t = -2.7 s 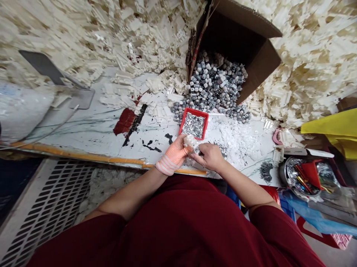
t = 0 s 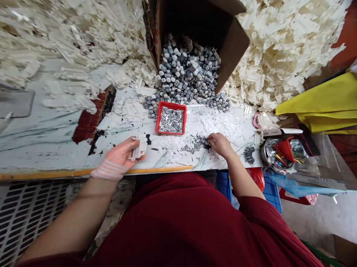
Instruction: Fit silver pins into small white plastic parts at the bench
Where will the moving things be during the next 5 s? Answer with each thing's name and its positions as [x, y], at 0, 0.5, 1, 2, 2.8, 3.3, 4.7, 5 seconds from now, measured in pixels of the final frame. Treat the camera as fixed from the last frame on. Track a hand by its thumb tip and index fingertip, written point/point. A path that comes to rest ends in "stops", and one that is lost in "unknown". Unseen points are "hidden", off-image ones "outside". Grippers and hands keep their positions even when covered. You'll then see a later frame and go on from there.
white plastic part: [131, 146] [147, 151] [173, 153] [172, 158] [164, 158] [165, 158] [176, 157] [174, 156]
right hand: [210, 140]/[207, 139] [205, 135]/[202, 132] [193, 135]/[191, 135] [175, 151]/[175, 151] [204, 139]/[199, 137] [201, 138]/[197, 137] [186, 135]/[186, 137] [188, 131]/[189, 132]

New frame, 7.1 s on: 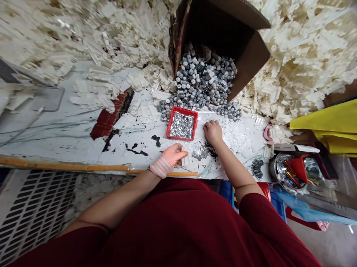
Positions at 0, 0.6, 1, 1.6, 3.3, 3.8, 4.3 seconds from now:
white plastic part: [186, 156] [187, 157] [189, 157] [190, 159] [184, 160] [182, 160] [178, 145]
left hand: [188, 152]/[184, 151] [190, 153]/[185, 151] [192, 152]/[187, 151] [192, 153]/[187, 152] [189, 157]/[191, 151] [185, 157]/[185, 153] [185, 144]/[180, 141]
right hand: [206, 126]/[205, 126] [192, 146]/[193, 147] [193, 146]/[194, 148] [192, 147]/[194, 149] [210, 107]/[211, 106] [211, 115]/[210, 111] [184, 146]/[182, 144]

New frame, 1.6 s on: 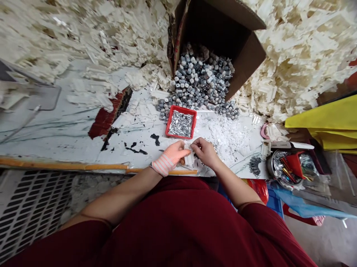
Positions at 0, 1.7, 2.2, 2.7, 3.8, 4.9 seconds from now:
white plastic part: [189, 156] [183, 157] [182, 158] [177, 143] [187, 148] [182, 152]
left hand: [191, 151]/[186, 150] [188, 155]/[190, 149] [184, 154]/[184, 151] [184, 142]/[179, 139] [190, 142]/[187, 142] [187, 156]/[185, 147]
right hand: [191, 145]/[193, 147] [209, 106]/[209, 106] [209, 114]/[209, 110] [183, 144]/[182, 142] [231, 116]/[230, 118] [183, 149]/[188, 154]

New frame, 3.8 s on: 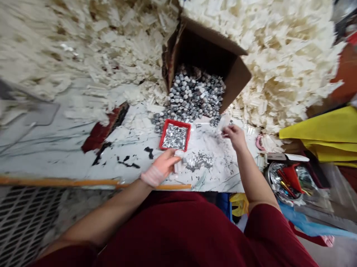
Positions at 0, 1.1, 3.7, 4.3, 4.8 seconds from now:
white plastic part: [178, 162] [173, 168] hidden hidden hidden
left hand: [181, 157]/[180, 156] [177, 171]/[176, 162] [167, 166]/[165, 165] stops
right hand: [223, 129]/[223, 130] [173, 165]/[179, 169] [198, 153]/[194, 151] [206, 161]/[202, 159] [205, 160]/[201, 157]

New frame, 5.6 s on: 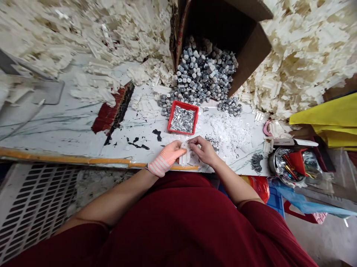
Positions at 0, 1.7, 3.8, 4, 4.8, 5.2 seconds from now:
white plastic part: [185, 154] [173, 156] [170, 158] [170, 158] [169, 158] [166, 157]
left hand: [188, 150]/[184, 149] [178, 150]/[174, 149] [174, 150]/[172, 150] unknown
right hand: [190, 145]/[188, 145] [215, 141]/[212, 139] [228, 142]/[219, 137] [220, 137]/[211, 135] [201, 147]/[193, 156] [219, 129]/[211, 133]

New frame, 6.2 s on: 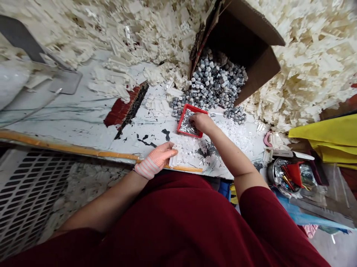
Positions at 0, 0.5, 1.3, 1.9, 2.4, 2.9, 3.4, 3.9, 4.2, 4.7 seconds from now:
white plastic part: [173, 157] [176, 156] [182, 156] [193, 155] [191, 162] [187, 159] [191, 158] [192, 157] [191, 157] [193, 155]
left hand: [178, 151]/[177, 149] [182, 150]/[179, 147] [188, 152]/[185, 149] [196, 152]/[192, 149] [195, 159]/[190, 156] [192, 155]/[187, 152] [194, 154]/[190, 153] [196, 152]/[191, 151] [196, 153]/[192, 150] [197, 150]/[192, 147]
right hand: [193, 122]/[191, 123] [204, 127]/[203, 127] [214, 151]/[211, 150] [199, 147]/[198, 148] [197, 155]/[197, 156] [199, 142]/[199, 142] [195, 151]/[196, 153] [197, 150]/[197, 151] [202, 140]/[200, 141] [207, 135]/[205, 134]

